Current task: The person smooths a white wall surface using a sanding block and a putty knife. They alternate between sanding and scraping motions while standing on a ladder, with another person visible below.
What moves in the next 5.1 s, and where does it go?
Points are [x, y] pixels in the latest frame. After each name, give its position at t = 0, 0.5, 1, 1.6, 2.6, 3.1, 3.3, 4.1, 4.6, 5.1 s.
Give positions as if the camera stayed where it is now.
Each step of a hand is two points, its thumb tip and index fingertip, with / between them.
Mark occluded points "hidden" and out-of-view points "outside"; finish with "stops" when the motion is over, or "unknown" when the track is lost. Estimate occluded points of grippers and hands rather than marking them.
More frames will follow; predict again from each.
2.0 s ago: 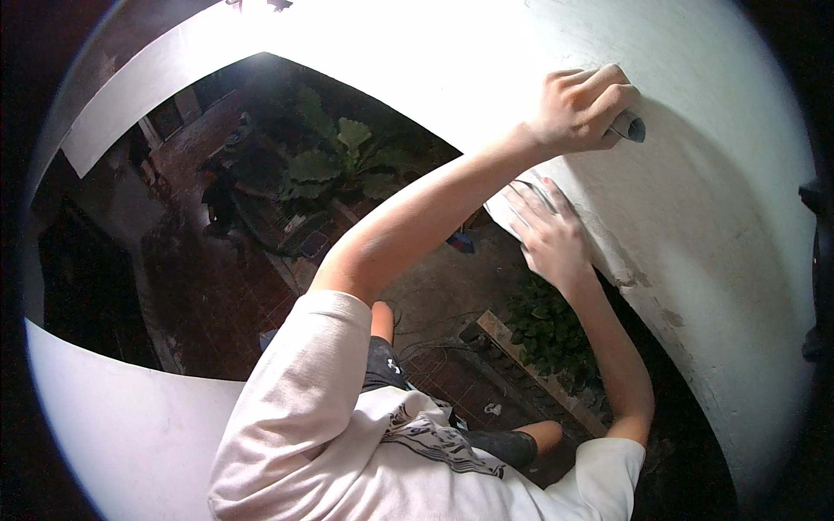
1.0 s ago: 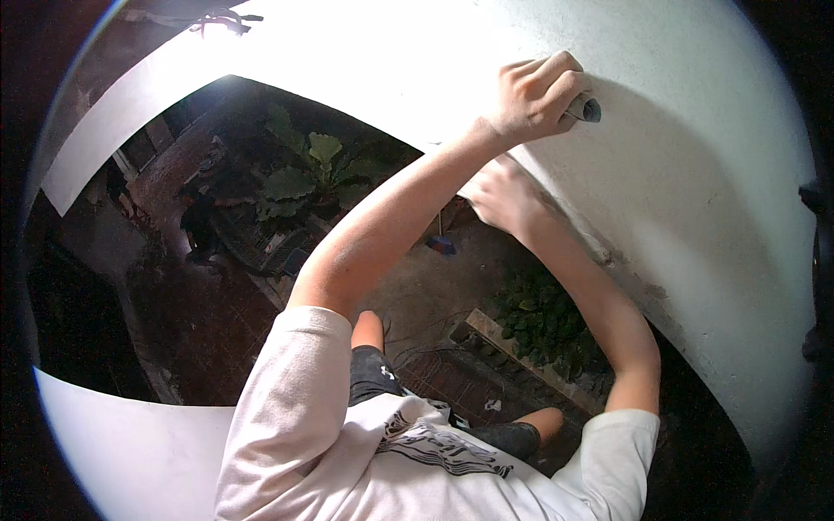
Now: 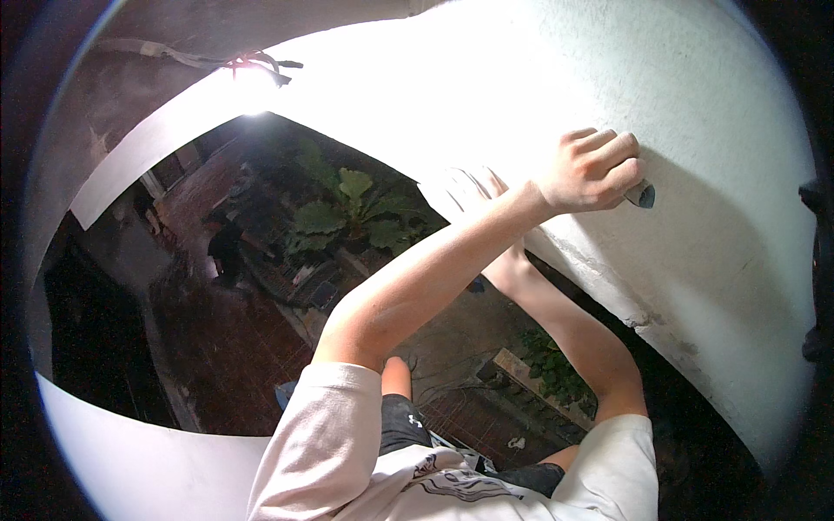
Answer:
rolled gray sandpaper: [639, 194] [641, 201] [639, 202] [637, 202] [643, 208] [644, 214] [643, 214] [649, 222] [647, 216] [629, 189]
flat folded gray sandpaper pad: [453, 190] [435, 186] [416, 182] [440, 187] [405, 171] hidden hidden hidden [491, 223] [643, 317]
left hand: [633, 176]/[633, 171] [632, 176]/[634, 175] [628, 178]/[633, 175] [629, 180]/[631, 177] [635, 185]/[635, 182] [636, 186]/[634, 187] [642, 190]/[630, 190] [648, 200]/[634, 196] [648, 198]/[632, 190] [621, 157]/[620, 157]
right hand: [451, 228]/[448, 184] [390, 180]/[383, 141] [409, 196]/[402, 159] [428, 206]/[427, 175] [413, 197]/[396, 167] [356, 148]/[357, 142] [351, 145]/[352, 140] [363, 160]/[361, 148] [504, 267]/[502, 235] [623, 338]/[635, 305]

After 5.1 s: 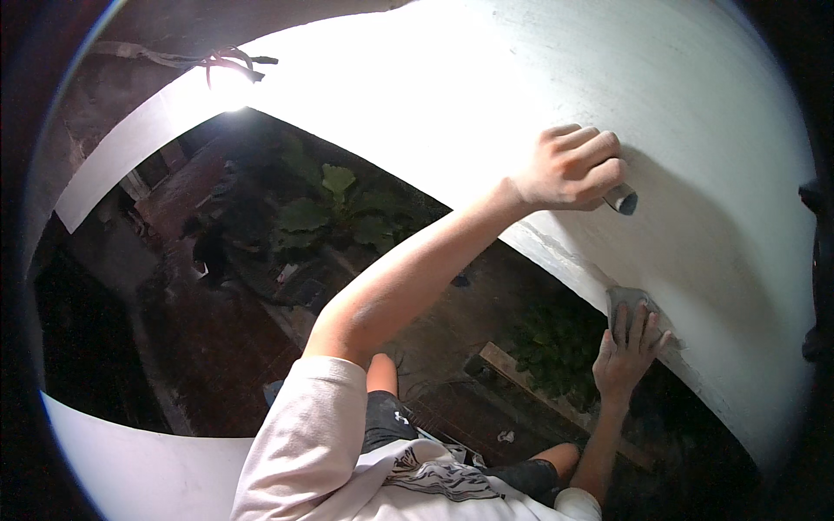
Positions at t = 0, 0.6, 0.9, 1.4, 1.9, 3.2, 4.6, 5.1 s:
rolled gray sandpaper: [620, 199] [486, 348] [471, 364] [474, 343] [449, 335] [419, 330] [452, 362] [464, 355]
flat folded gray sandpaper pad: [631, 313] [618, 380] [551, 379] [507, 373] [570, 285] [460, 228] [501, 227] [531, 350]
left hand: [614, 169]/[614, 170] [489, 352]/[494, 338] [487, 365]/[496, 362] [499, 347]/[507, 341] [466, 331]/[476, 330] [434, 325]/[441, 324] [468, 360]/[474, 365] [484, 358]/[479, 342]
right hand: [611, 332]/[623, 301] [601, 396]/[619, 374] [544, 406]/[548, 391] [499, 399]/[496, 366] [568, 294]/[549, 273] [477, 246]/[446, 217] [488, 261]/[487, 221] [533, 366]/[535, 341]

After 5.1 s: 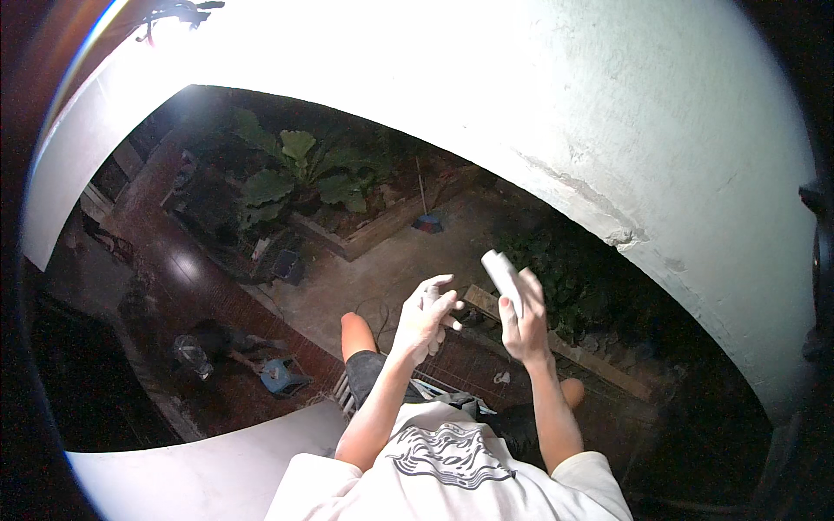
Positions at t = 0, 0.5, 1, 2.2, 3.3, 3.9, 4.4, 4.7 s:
rolled gray sandpaper: [431, 294] [475, 326] [480, 349] [522, 287] [522, 224] [507, 218] stops
flat folded gray sandpaper pad: [503, 280] [509, 327] [505, 354] [680, 318] [638, 169] [611, 184] [616, 191] [608, 189]
left hand: [453, 294]/[446, 279] [484, 334]/[470, 310] [488, 361]/[483, 336] [522, 289]/[537, 240] [529, 226]/[559, 195] [508, 222]/[535, 194] [506, 234]/[532, 202] [506, 231]/[530, 199]
right hand: [507, 297]/[506, 270] [513, 333]/[509, 329] [509, 356]/[503, 351] [653, 308]/[690, 305] [628, 198]/[612, 173] [614, 219]/[594, 195] [619, 214]/[599, 197] [615, 215]/[590, 193]

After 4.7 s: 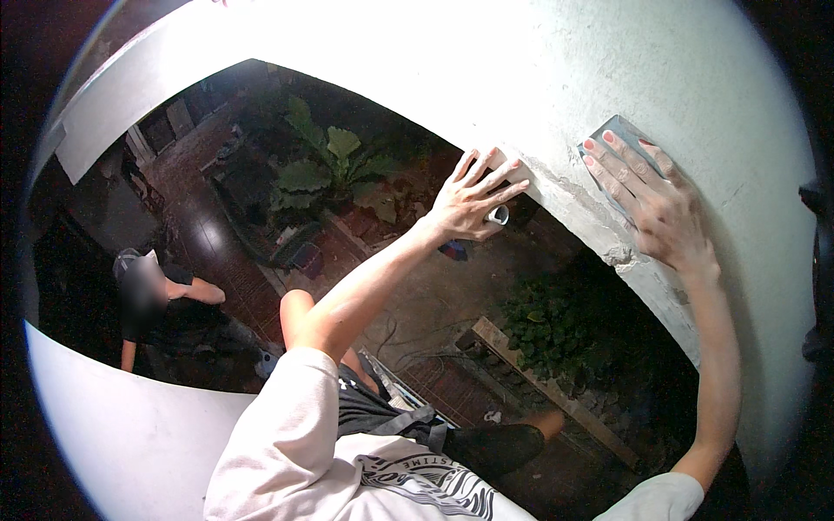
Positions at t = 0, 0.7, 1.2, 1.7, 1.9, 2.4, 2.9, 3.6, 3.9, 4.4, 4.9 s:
rolled gray sandpaper: [498, 215] hidden hidden [535, 261] [550, 253] [556, 249] [555, 249] [553, 246] [552, 246] [552, 245] hidden
flat folded gray sandpaper pad: [622, 159] [614, 167] [616, 164] [558, 69] [506, 29] [468, 19] [437, 13] [447, 47] [448, 48] [434, 90] [443, 55]
left hand: [502, 227]/[530, 184] [428, 389]/[426, 391] [432, 380]/[433, 382] [526, 266]/[576, 226] [547, 267]/[590, 216] [545, 259]/[573, 219] [545, 250]/[570, 222] [540, 250]/[578, 219] [538, 249]/[571, 220] [535, 251]/[565, 221] [532, 246]/[553, 225]
right hand: [633, 197]/[597, 161] [618, 207]/[596, 179] [614, 199]/[591, 177] [557, 116]/[530, 83] [510, 74]/[475, 42] [431, 63]/[427, 42] [420, 51]/[423, 31] [438, 68]/[452, 67] [431, 69]/[435, 61] [442, 107]/[441, 99] [423, 77]/[424, 58]

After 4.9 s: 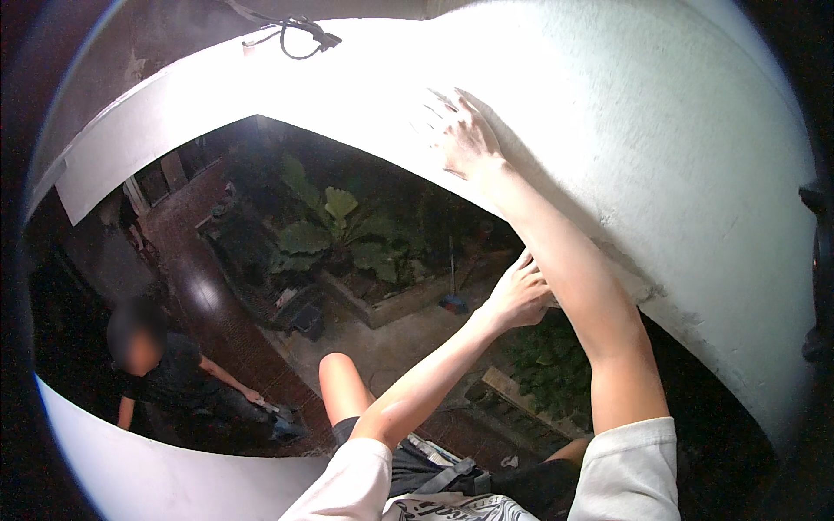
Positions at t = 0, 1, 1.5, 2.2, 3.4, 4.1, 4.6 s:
rolled gray sandpaper: hidden hidden hidden hidden [503, 149] [532, 148] [545, 149]
flat folded gray sandpaper pad: [440, 115] [476, 56] outside outside [434, 198] [501, 211] [485, 188]
left hand: [544, 301]/[561, 277] [524, 272]/[555, 242] [526, 270]/[556, 242] [532, 268]/[558, 236] [449, 182]/[484, 162] [478, 186]/[509, 161] [485, 188]/[465, 181]
right hand: [422, 140]/[421, 119] [487, 87]/[473, 71] outside [504, 12]/[493, 1] [468, 239]/[454, 215] [527, 216]/[525, 205] [513, 207]/[508, 184]

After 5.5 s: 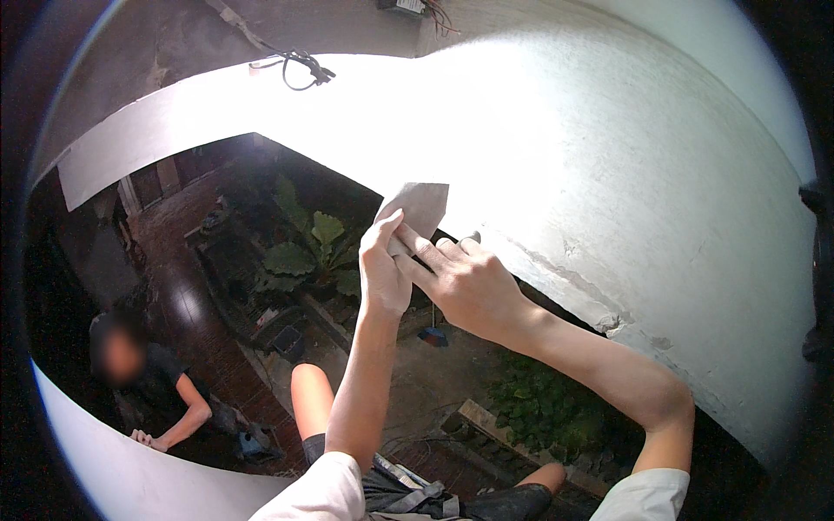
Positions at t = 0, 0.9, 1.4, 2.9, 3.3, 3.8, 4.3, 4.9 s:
rolled gray sandpaper: [474, 238] [540, 224] [578, 217] [643, 226] [638, 226] [636, 222] [644, 210] [550, 137]
flat folded gray sandpaper pad: [417, 212] [435, 251] [435, 218] [389, 72] [373, 79] [340, 99] [359, 101] [379, 107]
left hand: [389, 213]/[406, 202] [435, 255]/[447, 231] [434, 213]/[436, 192] [394, 77]/[379, 74] [373, 84]/[364, 85] [341, 113]/[326, 114] [352, 101]/[353, 102] [388, 103]/[373, 116]
right hand: [426, 275]/[403, 241] [446, 258]/[473, 243] [571, 226]/[566, 201] [653, 227]/[633, 201] [649, 225]/[625, 203] [646, 220]/[623, 199] [638, 205]/[608, 197] [554, 150]/[552, 115]

